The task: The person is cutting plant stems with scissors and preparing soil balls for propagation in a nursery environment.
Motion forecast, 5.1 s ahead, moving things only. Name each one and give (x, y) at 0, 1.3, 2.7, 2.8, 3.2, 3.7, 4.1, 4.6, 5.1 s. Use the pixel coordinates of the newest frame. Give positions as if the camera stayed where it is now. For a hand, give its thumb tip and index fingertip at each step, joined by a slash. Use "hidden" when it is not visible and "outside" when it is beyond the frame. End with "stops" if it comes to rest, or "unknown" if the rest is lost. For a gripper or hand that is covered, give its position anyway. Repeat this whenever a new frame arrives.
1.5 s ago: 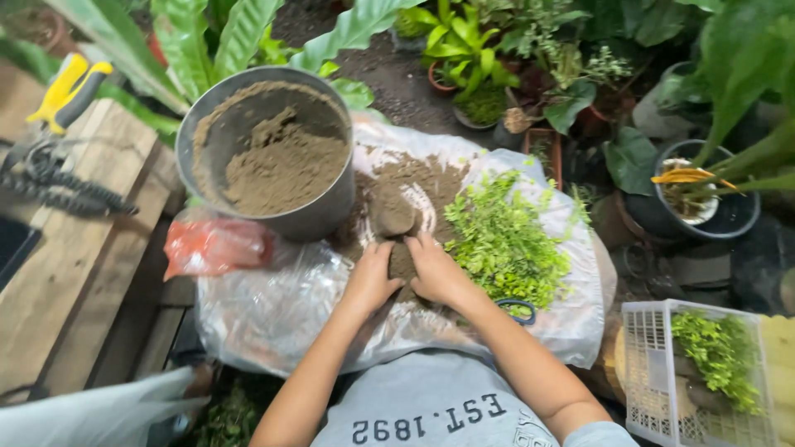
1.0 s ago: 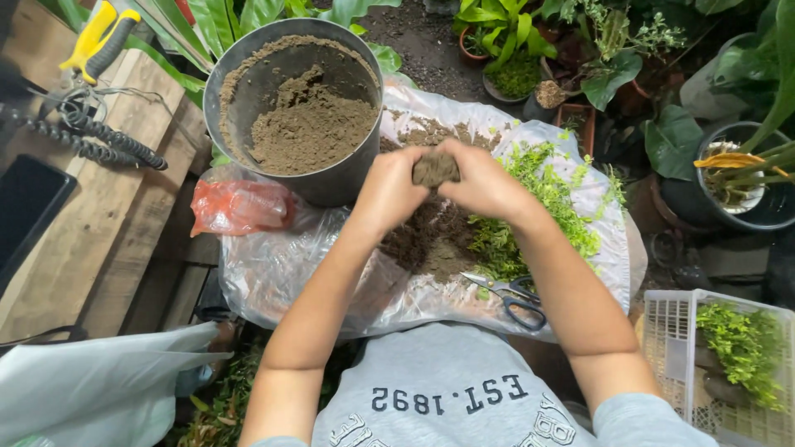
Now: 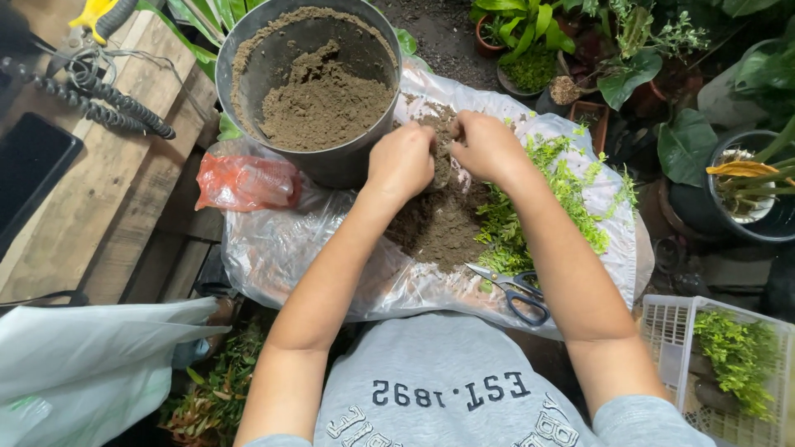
small soil-filled seedling bag: (440, 170) (422, 173) (417, 178) (417, 178) (417, 178) (417, 178) (417, 178) (422, 179) (413, 183)
left hand: (420, 154)/(426, 148) (401, 170)/(400, 154) (399, 238)/(405, 209) (402, 254)/(406, 218) (421, 260)/(412, 227) (417, 204)/(423, 187) (424, 161)/(416, 152) (405, 172)/(411, 170) (393, 186)/(393, 185)
right hand: (456, 147)/(458, 134) (441, 164)/(448, 161) (447, 246)/(428, 222) (457, 256)/(442, 209) (441, 258)/(439, 222) (436, 204)/(432, 186) (449, 158)/(447, 149) (444, 156)/(430, 148) (422, 163)/(424, 157)

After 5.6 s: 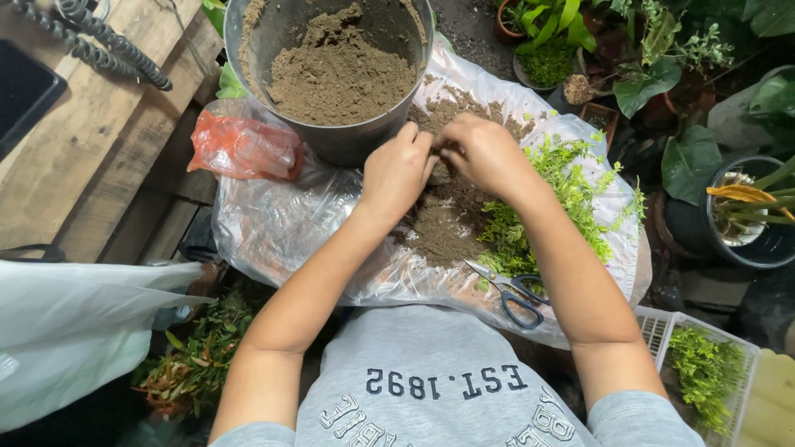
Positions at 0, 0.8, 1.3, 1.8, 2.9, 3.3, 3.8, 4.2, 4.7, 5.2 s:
left hand: (434, 159)/(424, 150) (425, 152)/(427, 139) (433, 188)/(431, 139) (437, 183)/(434, 132) (308, 43)/(310, 35) (313, 61)/(308, 56) (309, 49)/(313, 58) (304, 36)/(308, 45) (424, 70)/(430, 55) (414, 152)/(410, 131)
right hand: (449, 156)/(446, 145) (446, 160)/(452, 151) (447, 178)/(447, 141) (456, 179)/(456, 140) (352, 93)/(359, 87) (322, 109)/(328, 73) (294, 110)/(306, 121) (309, 99)/(315, 109) (422, 7)/(416, 15) (437, 111)/(436, 101)

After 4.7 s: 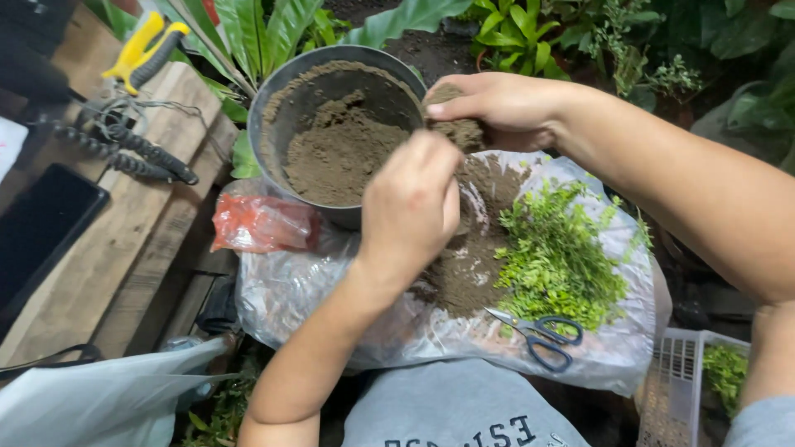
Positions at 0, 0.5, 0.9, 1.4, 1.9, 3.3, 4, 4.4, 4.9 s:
small soil-filled seedling bag: (460, 219) (450, 223) (446, 227) (446, 226) (446, 231) (435, 235) (451, 228) stops
left hand: (447, 173)/(452, 161) (433, 222)/(427, 204) (427, 223)/(424, 207) (458, 238)/(445, 217) (446, 227)/(440, 218) (447, 246)/(426, 213) (458, 253)/(430, 211) (444, 252)/(439, 205) (448, 253)/(442, 209)
right hand: (433, 112)/(426, 116) (451, 186)/(447, 174) (460, 213)/(446, 203) (463, 200)/(453, 196) (457, 220)/(455, 208) (437, 245)/(443, 239) (487, 232)/(483, 207) (466, 242)/(457, 210) (453, 245)/(454, 209)

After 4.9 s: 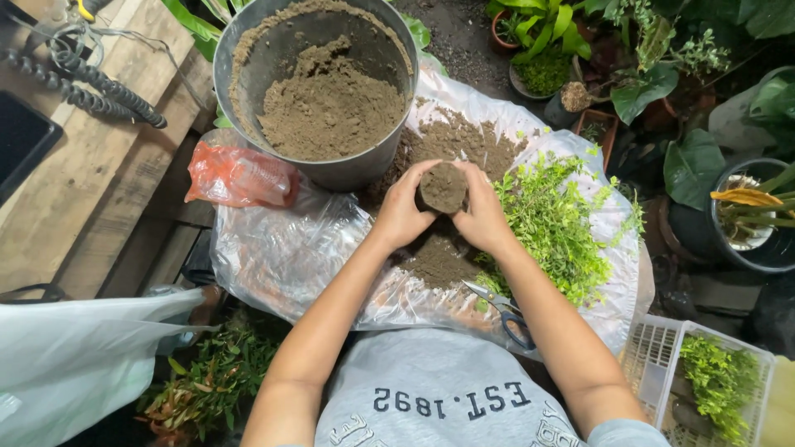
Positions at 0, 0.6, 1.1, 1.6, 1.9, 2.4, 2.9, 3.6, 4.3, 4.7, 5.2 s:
left hand: (439, 210)/(437, 163) (440, 211)/(435, 163) (435, 218)/(438, 164) (418, 209)/(432, 160) (430, 208)/(437, 161) (427, 208)/(428, 165) (442, 214)/(436, 162) (434, 214)/(430, 163) (340, 141)/(327, 115) (340, 167)/(325, 148) (343, 162)/(342, 158)
right hand: (445, 203)/(450, 165) (448, 208)/(449, 167) (450, 212)/(447, 165) (448, 205)/(441, 172) (450, 206)/(446, 168) (451, 213)/(451, 167) (448, 211)/(451, 164) (470, 202)/(462, 149) (371, 142)/(381, 116) (374, 152)/(380, 137) (367, 153)/(364, 149)

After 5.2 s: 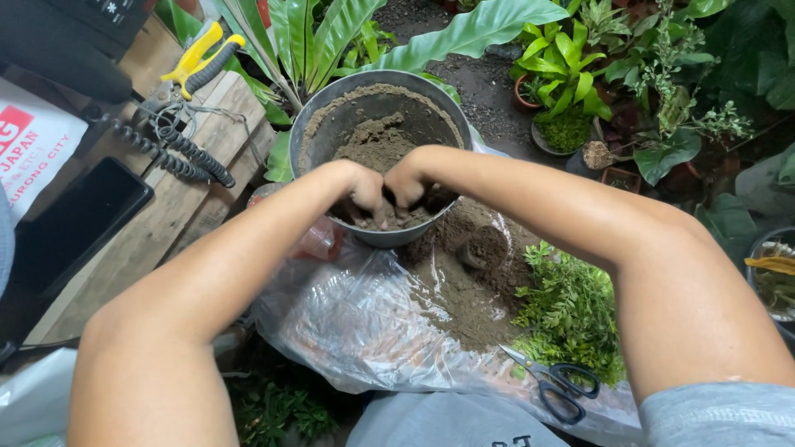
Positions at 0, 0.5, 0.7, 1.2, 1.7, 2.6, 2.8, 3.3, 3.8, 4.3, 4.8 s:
small soil-filled seedling bag: (483, 248) (483, 248) (483, 248) (483, 248) (486, 249) (494, 260) (491, 263) (494, 265) (494, 262) (482, 250) (482, 250)
left hand: (381, 229)/(379, 224) (460, 163)/(457, 149) (498, 198)/(490, 182) (479, 224)/(483, 215) (496, 259)/(480, 234) (485, 273)/(493, 247) (502, 271)/(502, 260) (513, 265)/(510, 252) (509, 240)/(496, 237) (478, 279)/(473, 225) (484, 277)/(471, 228)
right hand: (405, 222)/(400, 215) (475, 154)/(463, 150) (506, 189)/(496, 186) (498, 230)/(480, 212) (501, 233)/(489, 220) (519, 241)/(508, 225) (513, 235)/(511, 221) (529, 239)/(519, 223) (570, 167)/(567, 153) (496, 277)/(496, 220) (483, 270)/(489, 228)

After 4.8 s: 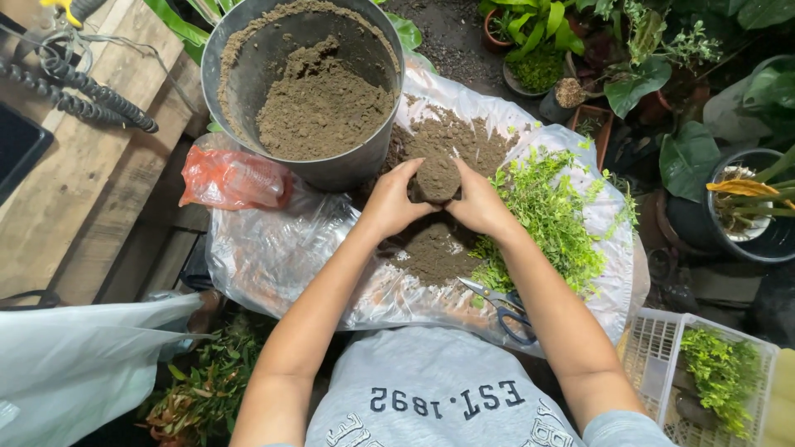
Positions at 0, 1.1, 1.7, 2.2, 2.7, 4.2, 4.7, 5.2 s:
small soil-filled seedling bag: (436, 181) (430, 183) (429, 182) (458, 188) stops
leafy green stem cutting: hidden hidden hidden hidden (557, 215) (666, 158) (525, 201) (496, 189)
left hand: (437, 207)/(423, 159) (444, 209)/(425, 159) (444, 208)/(427, 157) (443, 206)/(437, 167) (528, 255)/(530, 242) (563, 258)/(567, 240) (542, 242)/(546, 242) (504, 227)/(508, 232)
right hand: (436, 201)/(442, 159) (457, 202)/(439, 173) (450, 199)/(441, 180) (574, 177)/(565, 165) (550, 193)/(547, 187) (624, 228)/(632, 227) (555, 247)/(564, 248) (563, 235)/(566, 237)

